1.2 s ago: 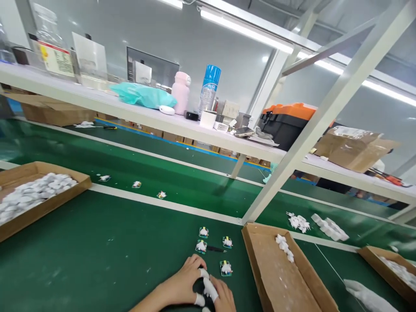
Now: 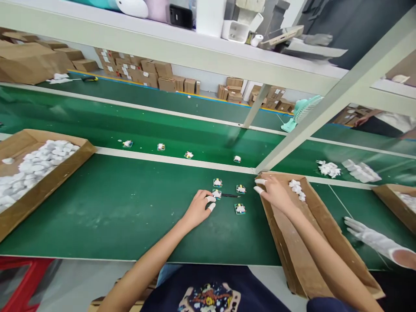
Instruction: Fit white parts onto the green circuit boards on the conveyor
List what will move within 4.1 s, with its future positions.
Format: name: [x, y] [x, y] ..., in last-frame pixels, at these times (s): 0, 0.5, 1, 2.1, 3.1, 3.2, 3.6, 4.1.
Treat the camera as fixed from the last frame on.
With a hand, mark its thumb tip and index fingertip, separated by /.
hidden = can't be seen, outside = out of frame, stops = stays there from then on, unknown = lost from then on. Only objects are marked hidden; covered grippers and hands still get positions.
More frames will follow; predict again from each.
green circuit board with white top: [240, 189] [240, 189] [247, 185] [230, 220] [233, 215] stops
small white plastic part: hidden [292, 183] [276, 189] hidden hidden hidden hidden hidden
left hand: [212, 204]/[217, 201] [235, 209]/[237, 199] [242, 189]/[241, 184] [224, 225]/[230, 214] [226, 219]/[230, 210] stops
right hand: [260, 187]/[258, 183] [292, 182]/[297, 183] [278, 191]/[276, 187] [244, 234]/[240, 228] [246, 237]/[244, 222] [246, 238]/[244, 222] [250, 240]/[246, 226] [251, 238]/[246, 232]

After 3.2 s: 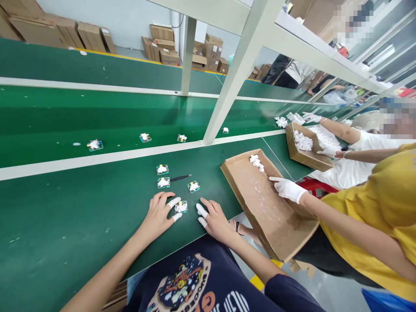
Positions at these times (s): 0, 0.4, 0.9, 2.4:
left hand: [178, 211]/[180, 201] [178, 211]/[181, 201] [177, 211]/[179, 201] [183, 218]/[183, 207]
right hand: [202, 219]/[197, 206] [206, 218]/[200, 208] [206, 216]/[201, 213] [189, 215]/[185, 211]

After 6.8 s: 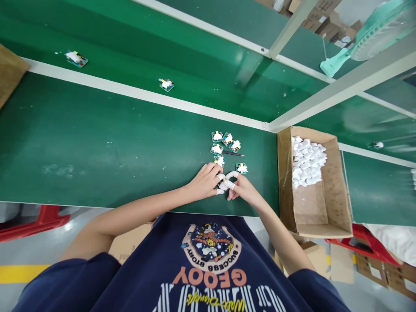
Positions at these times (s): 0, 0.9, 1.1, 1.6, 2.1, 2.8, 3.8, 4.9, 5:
green circuit board with white top: [224, 184] [224, 183] [224, 184] [222, 183] [224, 182] [223, 183] [223, 183] [261, 95] [302, 117]
green circuit board with white top: [167, 85] [167, 85] [167, 85] [167, 85] [167, 85] [167, 85] [167, 85] [265, 107] [266, 125]
small white plastic part: [224, 184] [226, 183] [225, 183] [224, 183] [223, 183] [223, 184] [223, 184] [283, 88] [297, 94]
left hand: [222, 188]/[222, 179] [221, 189]/[222, 180] [221, 188]/[222, 179] [219, 186]/[219, 180] [220, 187]/[220, 180] [221, 188]/[220, 180] [220, 187]/[220, 181] [242, 105]/[239, 98] [240, 107]/[237, 96]
right hand: [223, 183]/[225, 181] [224, 187]/[222, 182] [224, 189]/[223, 178] [221, 187]/[221, 182] [226, 185]/[228, 177] [223, 186]/[224, 177] [222, 199]/[222, 184] [264, 106]/[259, 107] [266, 129]/[262, 127]

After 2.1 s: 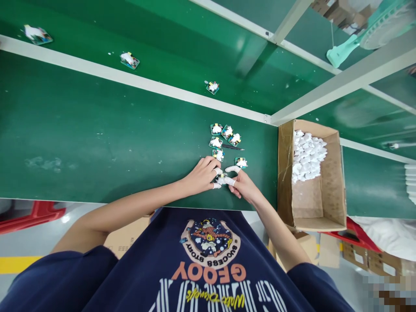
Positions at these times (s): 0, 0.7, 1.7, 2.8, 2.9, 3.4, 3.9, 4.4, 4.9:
green circuit board with white top: [222, 178] [222, 178] [222, 178] [266, 83] [309, 109] stops
green circuit board with white top: [213, 88] [213, 88] [213, 88] [273, 98] [273, 118] [217, 183] [217, 177] [217, 171] [219, 169]
green circuit board with white top: [130, 61] [130, 61] [130, 61] [130, 61] [130, 61] [209, 86] [187, 119] stops
small white plastic part: [222, 179] [222, 180] [222, 179] [294, 73] [310, 81] [310, 81] [310, 81] hidden hidden
left hand: [218, 182]/[218, 175] [220, 183]/[218, 175] [218, 182]/[219, 175] [243, 96]/[240, 88] [241, 98]/[238, 86] [210, 94]/[207, 89] [214, 158]/[216, 143] [212, 172]/[216, 169] [215, 172]/[216, 167]
right hand: [225, 180]/[226, 172] [221, 181]/[222, 172] [220, 194]/[221, 179] [266, 97]/[261, 99] [267, 122]/[263, 120] [214, 188]/[213, 175] [309, 175]/[304, 170] [301, 169]/[296, 166] [296, 167]/[293, 171]

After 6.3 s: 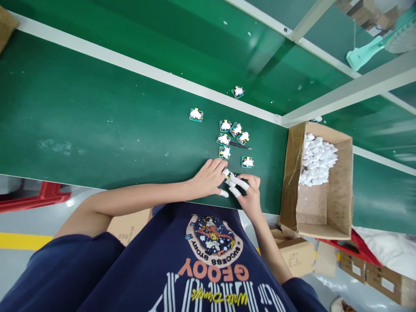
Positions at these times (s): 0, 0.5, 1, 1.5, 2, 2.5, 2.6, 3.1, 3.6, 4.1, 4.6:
left hand: [226, 192]/[222, 174] [224, 186]/[225, 178] [224, 184]/[225, 178] [221, 183]/[222, 179] [223, 184]/[224, 176] [223, 183]/[222, 176] [223, 183]/[221, 176] [223, 184]/[221, 176] [225, 183]/[224, 175] [220, 180]/[222, 174] [219, 179]/[223, 174]
right hand: [232, 187]/[231, 181] [237, 188]/[235, 183] [230, 183]/[229, 179] [229, 184]/[234, 179] [226, 184]/[228, 178] [229, 184]/[227, 178] [230, 185]/[228, 178] [233, 181]/[230, 174] [229, 179]/[229, 174] [226, 182]/[227, 172] [224, 186]/[226, 183]

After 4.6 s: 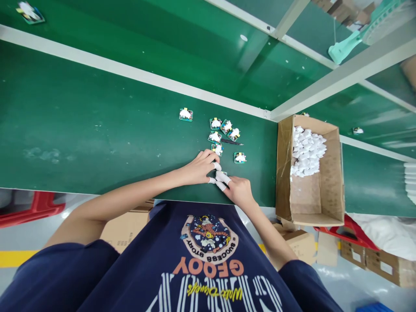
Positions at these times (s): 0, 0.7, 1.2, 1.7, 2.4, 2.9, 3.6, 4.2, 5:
right hand: [219, 183]/[220, 181] [219, 181]/[221, 174] [223, 180]/[222, 173] [219, 183]/[222, 178] [225, 178]/[223, 175] [224, 183]/[224, 174] [225, 189]/[225, 173] [220, 184]/[221, 169] [224, 178]/[223, 168]

